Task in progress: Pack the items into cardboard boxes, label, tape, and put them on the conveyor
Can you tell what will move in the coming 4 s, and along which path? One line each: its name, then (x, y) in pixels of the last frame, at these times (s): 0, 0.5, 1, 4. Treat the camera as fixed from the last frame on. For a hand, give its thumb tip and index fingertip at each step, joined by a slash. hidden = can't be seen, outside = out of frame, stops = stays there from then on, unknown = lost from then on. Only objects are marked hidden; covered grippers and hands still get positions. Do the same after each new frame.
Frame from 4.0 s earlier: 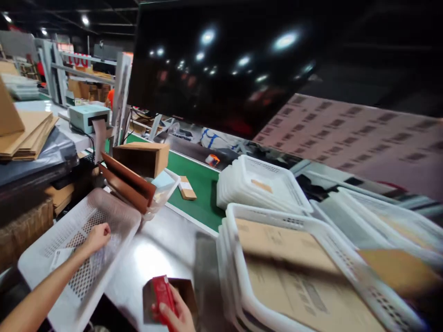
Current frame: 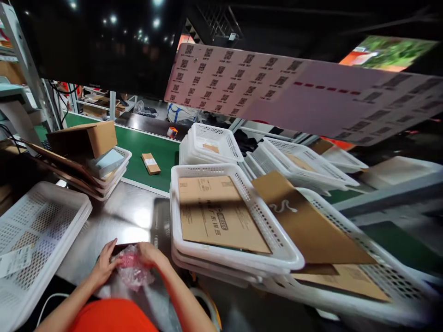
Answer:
red product box: (129, 259) (122, 265) hidden hidden
clear bubble wrap bag: (133, 269) (121, 266) (122, 262) hidden
yellow tape dispenser with roll: (204, 307) (204, 307) (204, 307) (131, 278)
left hand: (120, 257)/(118, 240) (119, 252)/(123, 242) (117, 247)/(114, 239) unknown
right hand: (133, 256)/(136, 255) (125, 267)/(128, 269) (127, 264)/(126, 259) (143, 291)/(133, 273)

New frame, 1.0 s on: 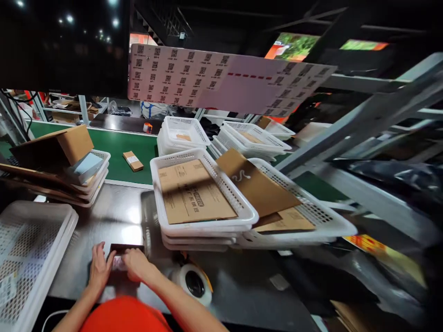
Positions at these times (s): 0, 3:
yellow tape dispenser with roll: (194, 281) (133, 275)
right hand: (124, 263)/(121, 258) (143, 284)/(131, 270)

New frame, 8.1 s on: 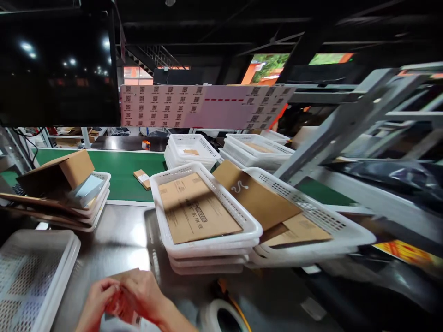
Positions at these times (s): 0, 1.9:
small cardboard box: (125, 290) (120, 300)
left hand: (122, 283)/(121, 289) outside
right hand: (122, 286)/(122, 291) (119, 297)/(117, 276)

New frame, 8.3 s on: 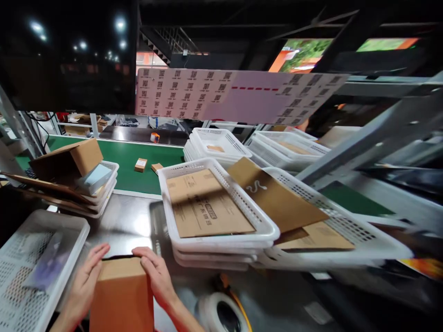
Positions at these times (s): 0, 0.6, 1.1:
brown cardboard box: (122, 297) (124, 273) (129, 275)
left hand: (99, 259)/(108, 246) (108, 280)/(117, 269) (112, 281)/(122, 269)
right hand: (141, 256)/(132, 251) (164, 294)/(160, 274) unknown

